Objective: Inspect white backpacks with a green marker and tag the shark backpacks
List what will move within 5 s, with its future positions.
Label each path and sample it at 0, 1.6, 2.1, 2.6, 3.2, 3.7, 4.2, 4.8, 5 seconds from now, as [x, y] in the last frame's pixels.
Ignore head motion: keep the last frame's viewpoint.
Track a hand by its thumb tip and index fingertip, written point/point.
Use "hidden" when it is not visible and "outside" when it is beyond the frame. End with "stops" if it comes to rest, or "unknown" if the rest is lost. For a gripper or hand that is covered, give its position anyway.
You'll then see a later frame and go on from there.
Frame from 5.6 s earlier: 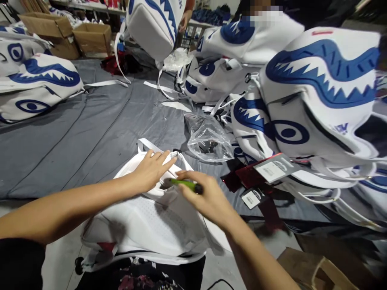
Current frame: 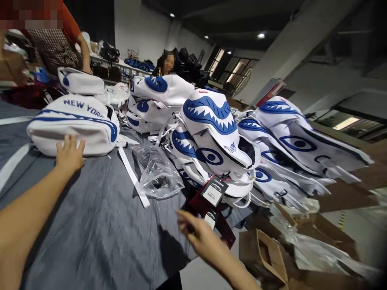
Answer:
green marker: hidden outside outside [133, 287] [130, 285] outside [151, 283] [132, 265] [132, 264]
white shark backpack: [74, 127] [79, 119] stops
white shark backpack: [215, 133] hidden hidden outside outside outside outside outside outside
left hand: [88, 153]/[86, 143] outside/[94, 286] outside [126, 258]/[115, 248] [113, 259]/[98, 248] [96, 227]/[83, 214] [109, 275]/[103, 250] [105, 277]/[100, 267] [105, 274]/[101, 267]
right hand: [185, 230]/[174, 213] outside outside outside outside/[117, 288] outside outside/[137, 269] [115, 266]/[121, 261] [114, 265]/[120, 261]

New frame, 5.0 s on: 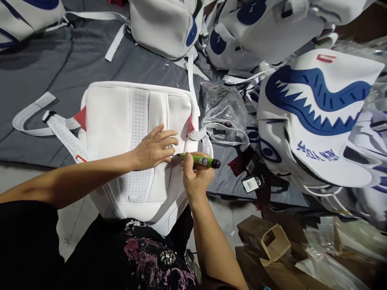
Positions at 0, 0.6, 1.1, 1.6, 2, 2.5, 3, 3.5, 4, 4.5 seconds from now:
green marker: [200, 160] [202, 157] [195, 155] [191, 152] [197, 157] [203, 232] [206, 214] [179, 203] [175, 197] [198, 166]
white shark backpack: [140, 151] [140, 149] [139, 163] [136, 159] [137, 158] [152, 219] [172, 222] [157, 208] [157, 196] [167, 186]
left hand: [173, 158]/[170, 154] [172, 156]/[171, 152] [171, 154]/[172, 152] [169, 153]/[173, 151] [170, 156]/[169, 146] [178, 198]/[165, 183] [165, 191]/[160, 185] [162, 160]/[201, 130] [156, 162]/[200, 136] [167, 156]/[198, 133]
right hand: [187, 153]/[187, 156] [187, 150]/[187, 156] [185, 148]/[185, 155] [184, 147]/[182, 154] [189, 152]/[186, 157] [201, 226]/[187, 224] [203, 208]/[190, 200] [177, 195]/[170, 193] [174, 189]/[167, 186] [184, 167]/[196, 153]

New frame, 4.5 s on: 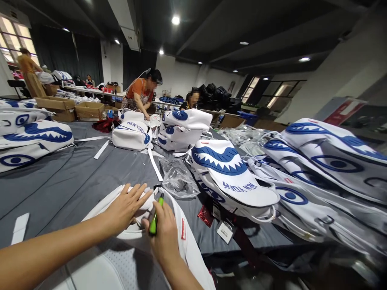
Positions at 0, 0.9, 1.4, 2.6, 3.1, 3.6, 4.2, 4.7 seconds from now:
green marker: [156, 216] [153, 202] [156, 204] [147, 223] [146, 224] [149, 221] [142, 226] [137, 223]
white shark backpack: [136, 246] [134, 258] [139, 252] [133, 246] [131, 247] [131, 243] [122, 248] [129, 261]
left hand: [137, 218]/[152, 192] [134, 210]/[147, 185] [137, 208]/[148, 185] [136, 202]/[148, 186] [137, 203]/[147, 186] [136, 201]/[147, 186] [133, 212]/[147, 187] [111, 224]/[139, 186]
right hand: [148, 221]/[150, 204] [145, 217]/[151, 192] [148, 212]/[154, 194] [148, 226]/[136, 223] [150, 228]/[137, 224] [150, 229]/[139, 225] [145, 228]/[142, 230] [134, 229]/[127, 230]

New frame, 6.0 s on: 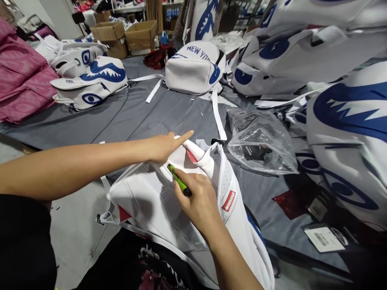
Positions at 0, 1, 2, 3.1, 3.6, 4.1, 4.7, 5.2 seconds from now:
green marker: [179, 180] [178, 177] [179, 175] [178, 174] [233, 169] [274, 166] hidden hidden
white shark backpack: [184, 211] [189, 205] [191, 198] [184, 203] [192, 189] [197, 169] [188, 177] [185, 175]
small dark tag: hidden hidden hidden hidden hidden hidden [274, 161] [184, 171]
left hand: [165, 158]/[192, 132] [167, 155]/[191, 132] [168, 155]/[191, 130] [167, 152]/[188, 129] [162, 154]/[186, 135] [165, 160]/[185, 136] [160, 160]/[187, 135] [164, 156]/[168, 131]
right hand: [175, 180]/[170, 169] [178, 179]/[167, 167] [176, 177]/[168, 165] [174, 177]/[166, 164] [270, 165]/[264, 159] [255, 154]/[252, 150] [287, 166]/[274, 161] [195, 175]/[186, 166]

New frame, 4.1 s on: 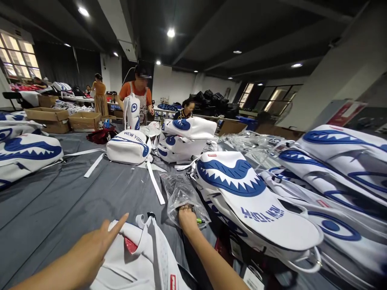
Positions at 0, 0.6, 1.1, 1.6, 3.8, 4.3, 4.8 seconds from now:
white shark backpack: [139, 259] [130, 280] [123, 285] outside outside [120, 175] [126, 110]
small dark tag: hidden [192, 222] [121, 275] [116, 274] hidden hidden hidden
left hand: [99, 263]/[123, 217] [91, 267]/[125, 215] [97, 259]/[103, 219] outside/[85, 247] outside unknown
right hand: [185, 213]/[183, 209] [198, 225]/[192, 222] [134, 275]/[124, 264] [125, 270]/[115, 269] unknown

